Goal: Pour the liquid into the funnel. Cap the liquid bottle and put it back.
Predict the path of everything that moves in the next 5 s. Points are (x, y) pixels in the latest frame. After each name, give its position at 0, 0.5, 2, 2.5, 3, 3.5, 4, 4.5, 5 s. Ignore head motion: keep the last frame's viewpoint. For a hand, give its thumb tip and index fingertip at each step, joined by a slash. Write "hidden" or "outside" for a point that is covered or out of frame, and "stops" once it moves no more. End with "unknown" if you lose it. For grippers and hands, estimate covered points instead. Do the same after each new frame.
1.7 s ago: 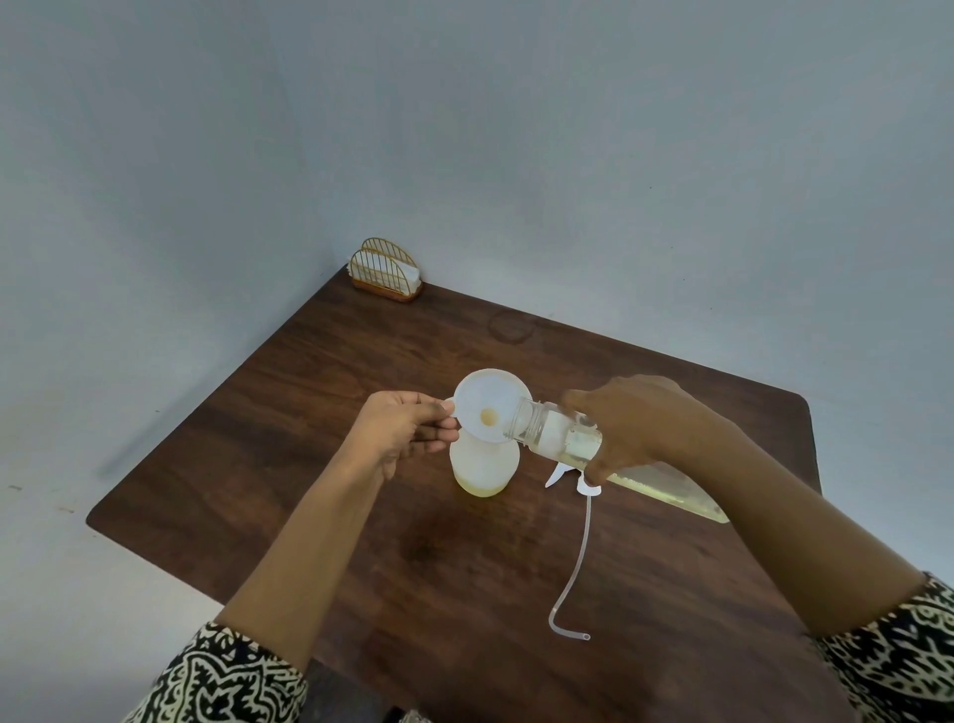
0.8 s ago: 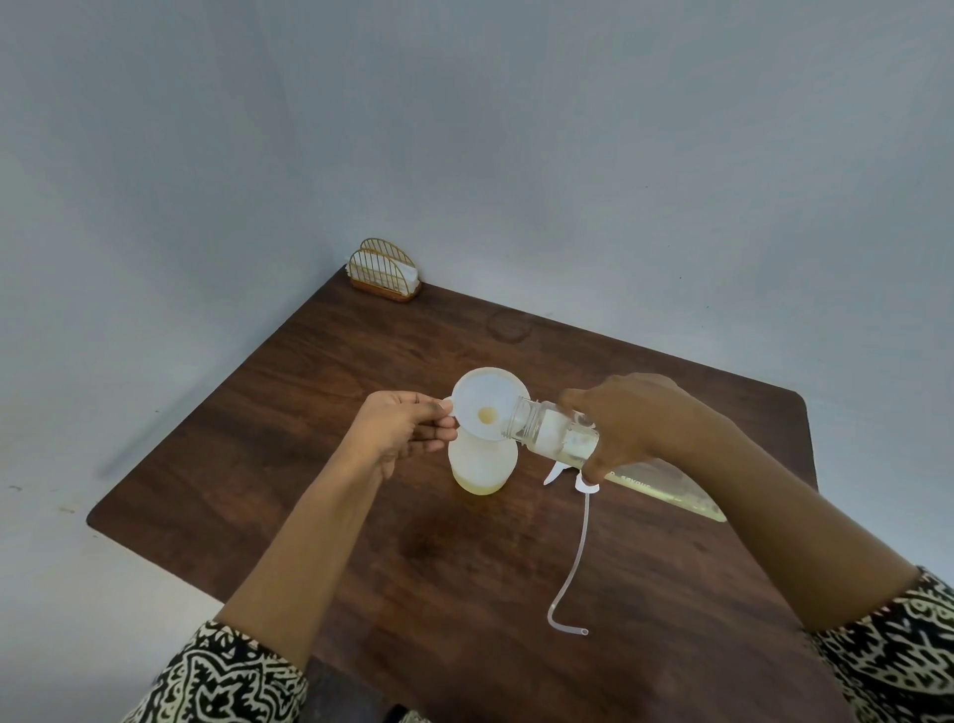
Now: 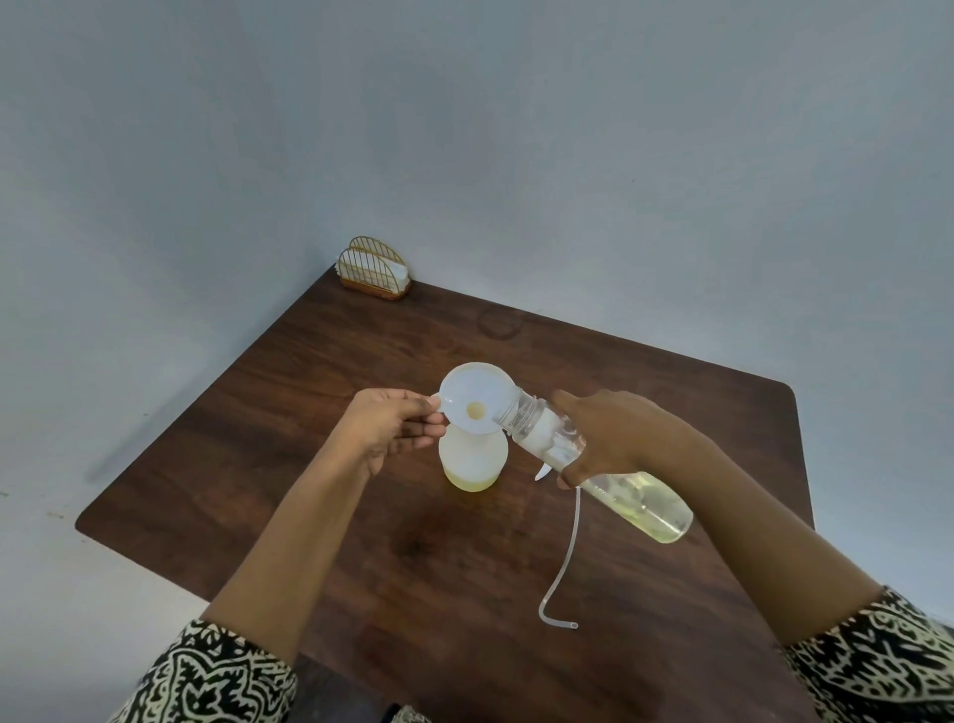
tall clear bottle: (598, 462) (606, 453) (598, 455) (581, 453) (574, 434) (548, 389) (326, 288) (196, 331) (202, 371)
purple bottle cap: hidden hidden hidden hidden hidden hidden (364, 425) (364, 425) (347, 411)
left hand: (439, 401)/(441, 409) (439, 402)/(442, 409) (439, 401)/(441, 410) (436, 397)/(438, 406) (443, 402)/(440, 419) (416, 364)/(414, 403) (318, 281)/(318, 240) (223, 320)/(200, 298) (228, 358)/(208, 335)
right hand: (554, 479)/(551, 412) (562, 474)/(555, 414) (560, 469)/(553, 410) (545, 472)/(556, 415) (544, 453)/(556, 393) (508, 408)/(524, 330) (293, 306)/(326, 236) (238, 364)/(278, 305) (346, 425)/(347, 391)

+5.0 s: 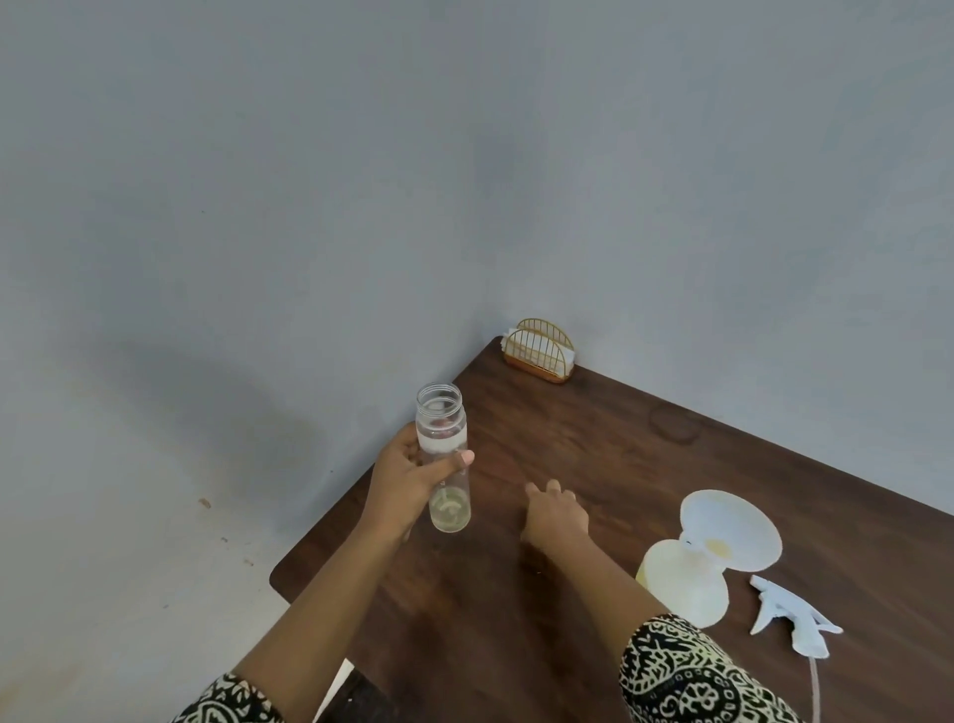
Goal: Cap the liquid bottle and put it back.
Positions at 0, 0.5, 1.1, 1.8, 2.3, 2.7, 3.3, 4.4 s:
tall clear bottle: (446, 462) (451, 463) (485, 445) (498, 432) (509, 421) (527, 416) (533, 415) (567, 434)
purple bottle cap: (539, 510) (527, 493) (502, 343) (519, 346) (535, 341) (552, 337) (565, 336) (584, 345)
left hand: (472, 453)/(453, 426) (477, 461)/(462, 433) (517, 437)/(498, 407) (537, 415)/(518, 384) (548, 406)/(526, 377) (568, 401)/(543, 368) (576, 404)/(552, 368) (606, 430)/(591, 394)
right hand: (531, 522)/(529, 482) (515, 492)/(527, 476) (504, 337)/(516, 322) (515, 366)/(510, 325) (548, 365)/(503, 320) (542, 258)/(595, 296) (566, 343)/(532, 300) (542, 345)/(578, 335)

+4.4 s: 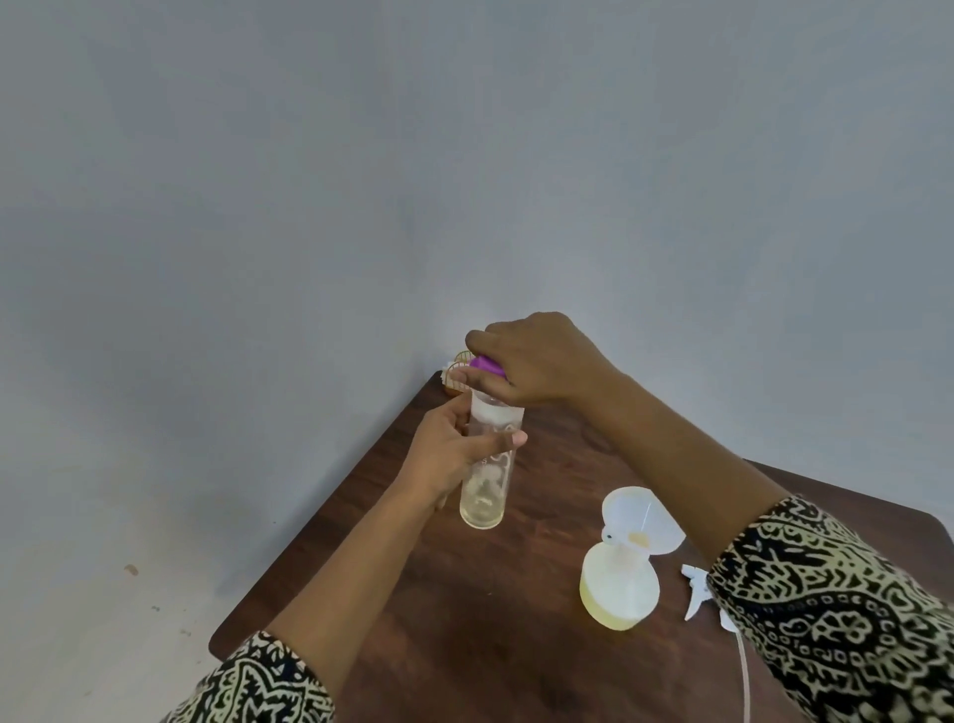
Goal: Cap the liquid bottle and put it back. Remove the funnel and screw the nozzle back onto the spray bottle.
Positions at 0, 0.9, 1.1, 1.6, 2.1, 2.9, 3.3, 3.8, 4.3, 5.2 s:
tall clear bottle: (490, 449) (503, 429) (516, 422) (549, 375) (534, 367) stops
purple bottle cap: (490, 365) (514, 368) (525, 370) (556, 337) (542, 333) (536, 328) stops
left hand: (523, 441)/(509, 410) (534, 427)/(518, 394) (542, 432)/(513, 388) (520, 514)/(486, 460) (520, 517)/(486, 460) (517, 512)/(486, 461) (599, 571)/(568, 486) (643, 578)/(631, 561) (645, 589)/(621, 543) (651, 588)/(620, 544)
right hand: (453, 368)/(489, 358) (495, 407)/(495, 369) (504, 405)/(514, 365) (540, 363)/(557, 340) (528, 356)/(546, 334) (553, 335)/(569, 316) (691, 476)/(696, 476) (631, 542)/(662, 521) (671, 510)/(651, 514) (684, 520)/(668, 491)

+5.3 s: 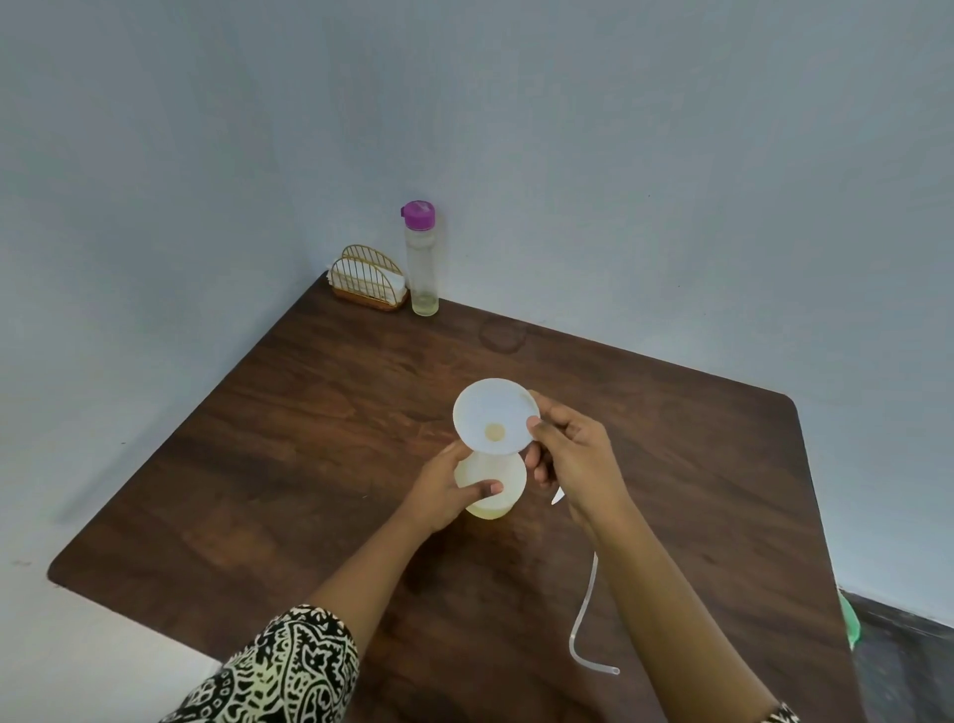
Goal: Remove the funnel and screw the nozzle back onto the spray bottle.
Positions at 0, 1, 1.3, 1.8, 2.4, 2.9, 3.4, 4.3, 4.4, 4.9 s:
white plastic funnel: (495, 416) (535, 334) (534, 283) (500, 328) stops
white spray nozzle with tube: (560, 493) (560, 493) (560, 493) (560, 493) (560, 493) (560, 493) (581, 474) (749, 300) (739, 307) (703, 343)
right hand: (531, 419)/(522, 391) (569, 348)/(566, 337) (553, 302)/(555, 304) (528, 345)/(520, 331) (537, 346)/(528, 341) (591, 426)/(590, 432) (577, 488)/(590, 495) (713, 314)/(708, 325) (699, 319)/(700, 330) (669, 342)/(669, 353)

